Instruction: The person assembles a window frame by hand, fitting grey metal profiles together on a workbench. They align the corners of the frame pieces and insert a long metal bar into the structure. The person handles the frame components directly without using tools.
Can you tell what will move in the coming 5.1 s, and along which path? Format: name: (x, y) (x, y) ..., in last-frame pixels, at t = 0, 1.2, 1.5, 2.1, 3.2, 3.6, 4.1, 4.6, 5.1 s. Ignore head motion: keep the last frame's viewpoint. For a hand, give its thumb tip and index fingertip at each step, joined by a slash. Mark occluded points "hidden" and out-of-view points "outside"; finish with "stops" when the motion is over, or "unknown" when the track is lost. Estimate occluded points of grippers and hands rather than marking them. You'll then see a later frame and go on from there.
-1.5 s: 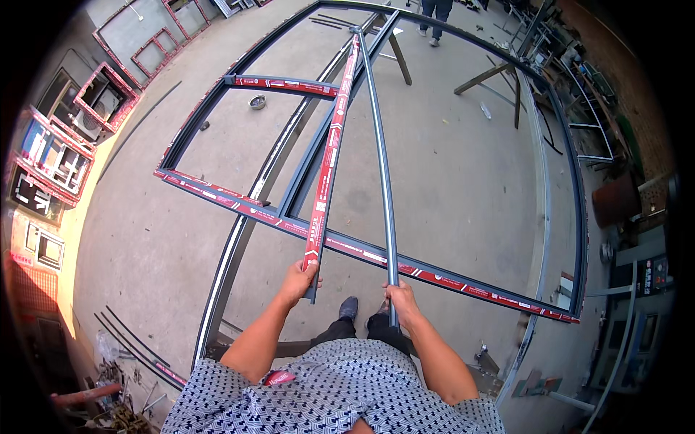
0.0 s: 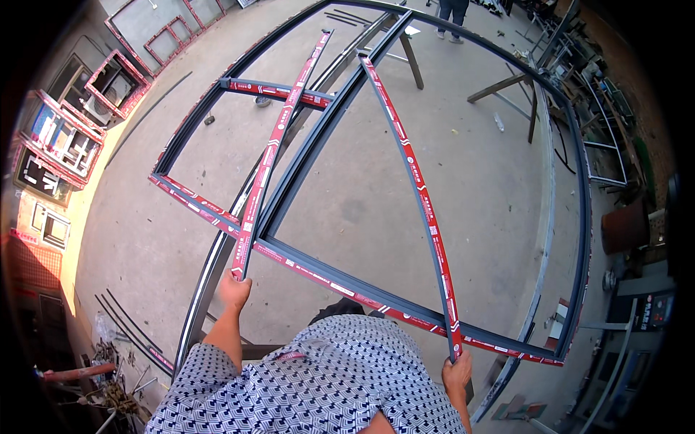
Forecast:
long grey metal bar with red film: (274, 146) (319, 149) stops
long grey metal bar with red film: (420, 187) (419, 207) (414, 242) (414, 283) (440, 320) (450, 325) stops
left hand: (246, 280)/(235, 276) (413, 252)/(429, 228) (410, 244)/(412, 239) (437, 313)/(440, 300) (408, 319)/(401, 300) stops
right hand: (449, 359)/(460, 355) (478, 373)/(483, 372) (497, 404)/(503, 396) (512, 352)/(514, 336) (479, 343)/(488, 330) (474, 340)/(481, 332) stops

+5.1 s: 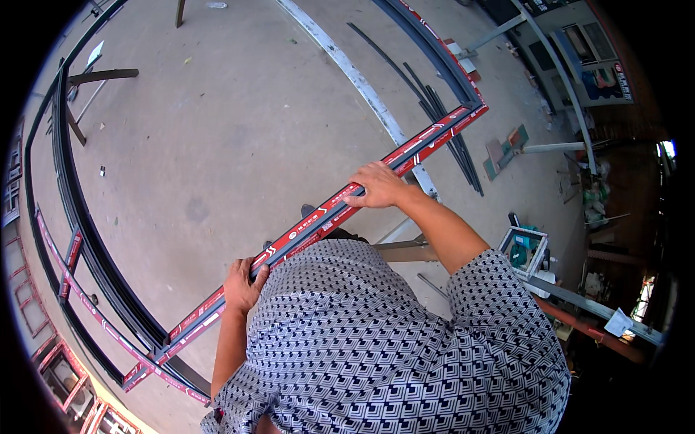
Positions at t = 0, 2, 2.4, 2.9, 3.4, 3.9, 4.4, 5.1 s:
long grey metal bar with red film: (317, 219) (272, 249) (270, 249) (263, 252) (256, 256) (264, 250) (265, 251) (270, 243)
left hand: (266, 268)/(254, 262) (259, 284)/(248, 268) (255, 277)/(254, 264) (269, 276)/(252, 263) (241, 294)/(227, 281) (245, 294)/(234, 279) (250, 290)/(239, 273) (216, 234)/(189, 217)
right hand: (346, 201)/(355, 184) (260, 217)/(263, 192) (278, 252)/(276, 230) (267, 233)/(285, 226) (290, 252)/(268, 231) (301, 247)/(273, 234) (304, 240)/(276, 228) (299, 239)/(272, 228)

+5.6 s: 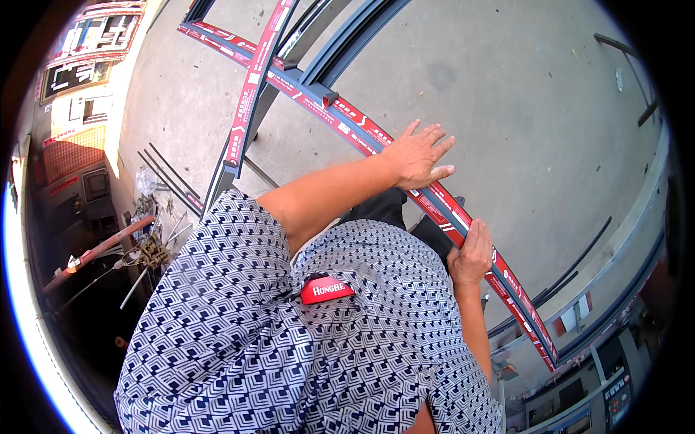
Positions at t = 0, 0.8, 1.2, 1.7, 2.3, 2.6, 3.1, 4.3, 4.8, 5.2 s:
long grey metal bar with red film: (269, 38) (269, 38) (269, 38) (269, 38) (269, 38) (269, 38) (269, 38) (303, 1) (473, 54) (553, 323)
long grey metal bar with red film: (452, 206) (486, 254) (497, 268) (505, 282) (501, 280) (499, 272) (450, 199) (461, 175) (557, 294) (557, 294)
left hand: (451, 171)/(449, 137) (409, 201)/(446, 187) (384, 179)/(427, 166) (371, 175)/(414, 159) (368, 169)/(408, 151) (378, 175)/(417, 156) (419, 204)/(446, 181) (281, 122)/(274, 116) (387, 165)/(382, 160) (474, 306)/(472, 304)
right hand: (465, 243)/(477, 218) (436, 227)/(459, 203) (555, 273)/(569, 276) (589, 307)/(601, 312) (553, 312)/(556, 312) (516, 276)/(526, 270) (481, 248)/(496, 242) (486, 229)/(502, 224) (408, 259)/(432, 254) (419, 284)/(444, 285)

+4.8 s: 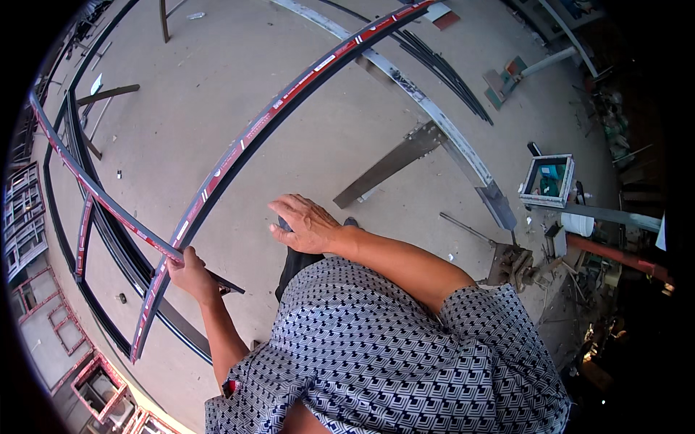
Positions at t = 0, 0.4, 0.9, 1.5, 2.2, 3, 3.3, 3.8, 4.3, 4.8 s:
long grey metal bar with red film: (98, 195) (174, 75) (364, 51) (453, 171) (548, 178) (586, 178) (587, 153) (578, 85) (548, 46) (552, 45)
left hand: (188, 249)/(184, 252) (268, 149)/(262, 153) (406, 185)/(411, 168) (468, 184)/(473, 184) (536, 197)/(534, 197) (563, 186)/(559, 188) (562, 173)/(558, 177) (565, 125)/(563, 129) (541, 73)/(538, 77) (550, 64)/(542, 69)
right hand: (275, 228)/(273, 203) (277, 217)/(282, 186) (376, 221)/(387, 215) (476, 283)/(481, 275) (504, 298)/(514, 287) (552, 280)/(558, 269) (556, 262)/(564, 252) (570, 210)/(574, 203) (567, 170)/(568, 162) (568, 132)/(567, 124)

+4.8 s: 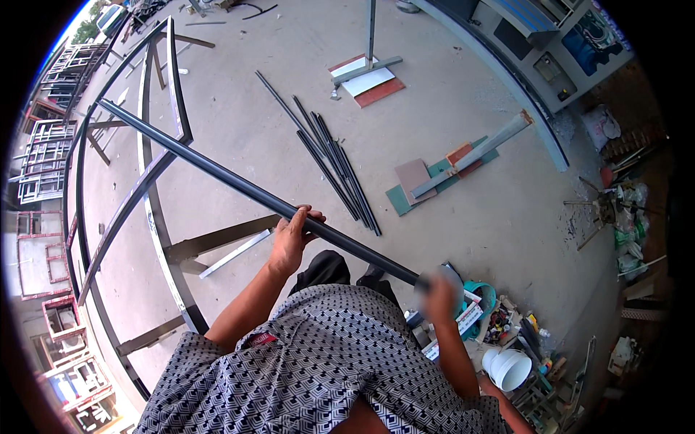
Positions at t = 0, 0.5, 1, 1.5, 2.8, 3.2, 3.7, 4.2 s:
long grey metal bar with red film: (250, 190) (225, 175) (200, 136) (183, 111) (167, 56) (164, 52) (164, 47) (160, 44)
left hand: (303, 208)/(312, 209) (272, 175)/(276, 175) (231, 119)/(234, 126) (216, 82)/(219, 95) (196, 27)/(198, 30) (192, 19)/(192, 20) (187, 14)/(188, 14) (187, 11)/(185, 12)
right hand: (426, 292)/(431, 282) (386, 220)/(387, 213) (340, 155)/(343, 149) (314, 96)/(319, 94) (263, 24)/(262, 21) (262, 14)/(259, 10) (257, 9)/(254, 5) (245, 3)/(242, 1)

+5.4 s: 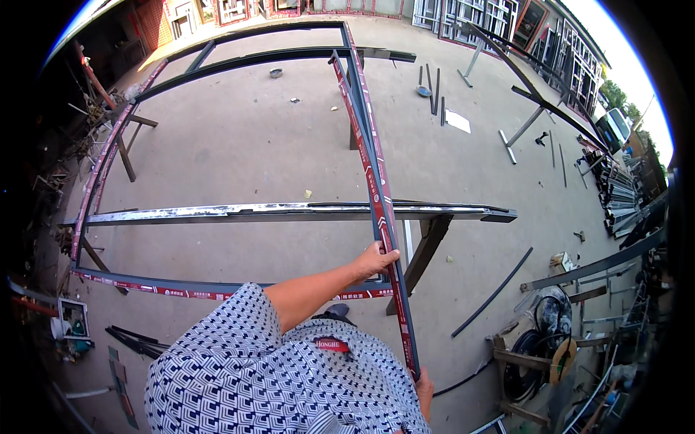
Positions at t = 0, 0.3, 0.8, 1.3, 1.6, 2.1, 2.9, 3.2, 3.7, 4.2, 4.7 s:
long grey metal bar with red film: (375, 190) (374, 180) (376, 161) (371, 143) (375, 167) (375, 194) (378, 200) (377, 201) (379, 207) stops
left hand: (400, 252)/(394, 252) (405, 262)/(396, 262) (401, 229)/(389, 229) (394, 212)/(387, 214) (390, 217)/(388, 220) (388, 219)/(383, 223) (387, 218)/(384, 224) (387, 219)/(384, 225) (389, 221)/(383, 227) stops
right hand: (407, 371)/(413, 371) (402, 324)/(404, 332) (394, 271)/(397, 280) (385, 250)/(386, 260) (401, 269)/(403, 268) (397, 369)/(396, 371) (406, 336)/(405, 339) (406, 304)/(410, 305) (387, 292)/(401, 289) (386, 295)/(399, 294) (388, 293)/(399, 295)

